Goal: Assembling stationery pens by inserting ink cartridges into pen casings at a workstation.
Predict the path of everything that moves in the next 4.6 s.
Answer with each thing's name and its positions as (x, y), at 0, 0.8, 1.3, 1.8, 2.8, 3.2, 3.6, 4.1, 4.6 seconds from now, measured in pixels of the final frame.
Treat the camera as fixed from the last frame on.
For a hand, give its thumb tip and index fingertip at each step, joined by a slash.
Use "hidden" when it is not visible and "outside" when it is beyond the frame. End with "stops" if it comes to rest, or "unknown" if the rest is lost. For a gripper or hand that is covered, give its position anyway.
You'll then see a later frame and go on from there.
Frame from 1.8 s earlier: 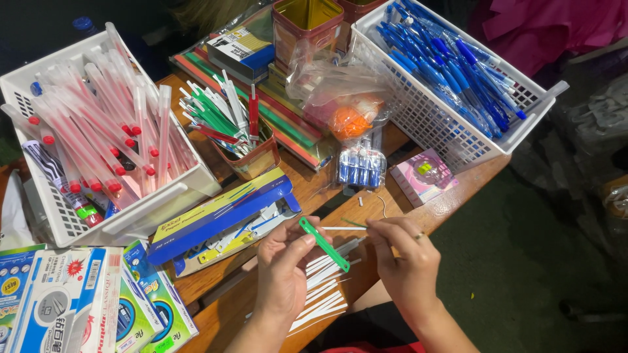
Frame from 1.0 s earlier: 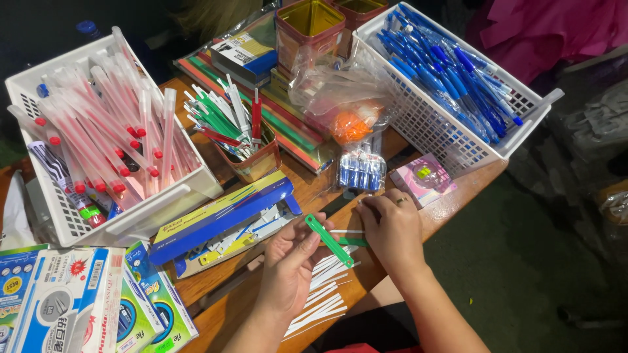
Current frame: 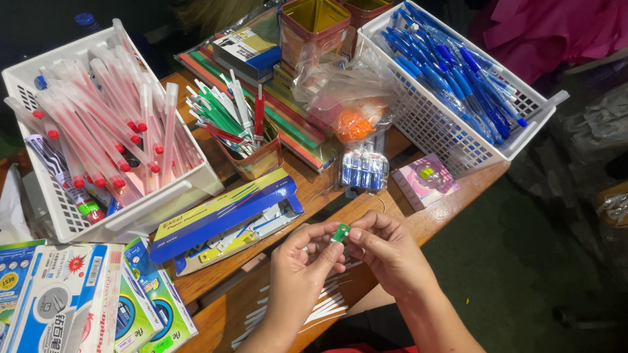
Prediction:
green paper fastener bar with white sliders: (339, 236) (331, 247) (336, 243) (334, 244) (336, 258) stops
left hand: (340, 245)/(339, 226) (344, 248)/(344, 250) (343, 247)/(345, 251) (342, 248)/(349, 245) (342, 253)/(348, 256) stops
right hand: (359, 231)/(355, 229) (362, 246)/(357, 244) (344, 256)/(362, 236) (353, 256)/(377, 218) (370, 251)/(383, 205) stops

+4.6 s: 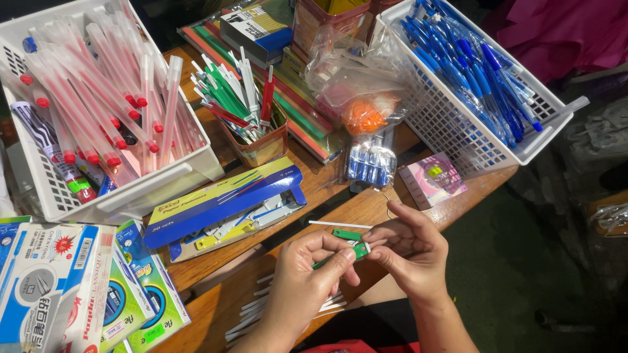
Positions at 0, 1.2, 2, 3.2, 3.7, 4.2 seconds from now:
green paper fastener bar with white sliders: (342, 257) (345, 260) (330, 222) (263, 192) (266, 194) (291, 210)
white plastic fastener strip: (356, 226) (356, 226) (356, 226) (332, 236) (323, 240) (321, 219)
left hand: (352, 251)/(355, 256) (344, 257)/(339, 256) (316, 229)/(332, 216) (252, 186)/(264, 171) (254, 192)/(260, 178) (279, 206)/(285, 207)
right hand: (374, 252)/(392, 203) (366, 266)/(379, 211) (367, 230)/(371, 185) (366, 272)/(355, 256) (360, 273)/(350, 251) (350, 247)/(345, 234)

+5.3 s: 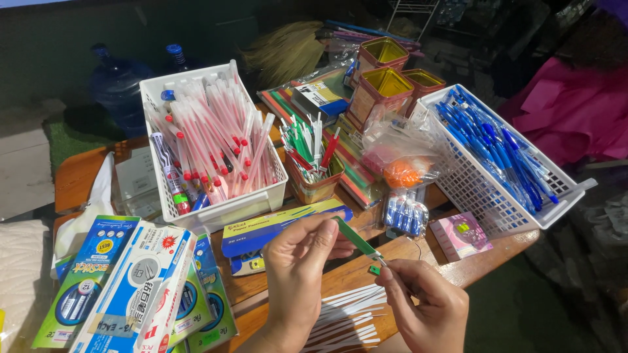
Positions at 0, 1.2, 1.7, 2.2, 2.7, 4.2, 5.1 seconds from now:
green paper fastener bar with white sliders: (357, 240) (361, 244) (360, 245) (361, 244) (360, 244) (366, 246) (370, 248)
white plastic fastener strip: (376, 257) (377, 257) (376, 257) (366, 241) (367, 247) stops
left hand: (329, 226)/(337, 219) (340, 229)/(343, 228) (339, 231)/(342, 228) (338, 232)/(341, 227) (337, 231)/(341, 226) (339, 227)/(345, 231) (350, 229)/(353, 234)

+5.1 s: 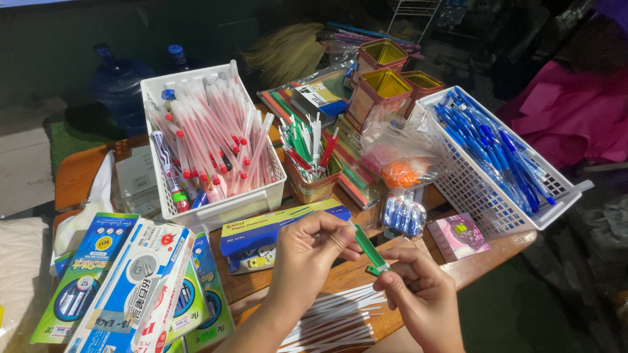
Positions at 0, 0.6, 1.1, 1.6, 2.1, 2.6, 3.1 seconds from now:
green paper fastener bar with white sliders: (369, 248) (356, 238) (329, 128) hidden hidden hidden hidden
left hand: (349, 229)/(352, 234) (346, 228)/(343, 228) (260, 208)/(259, 193) (266, 252)/(272, 249) (306, 274)/(308, 268) (321, 268)/(325, 226) (304, 238)/(307, 229)
right hand: (384, 272)/(385, 256) (362, 253)/(367, 243) (328, 144)/(334, 137) (330, 262)/(331, 252) (337, 305)/(336, 295) (344, 300)/(343, 296) (339, 315)/(322, 299)

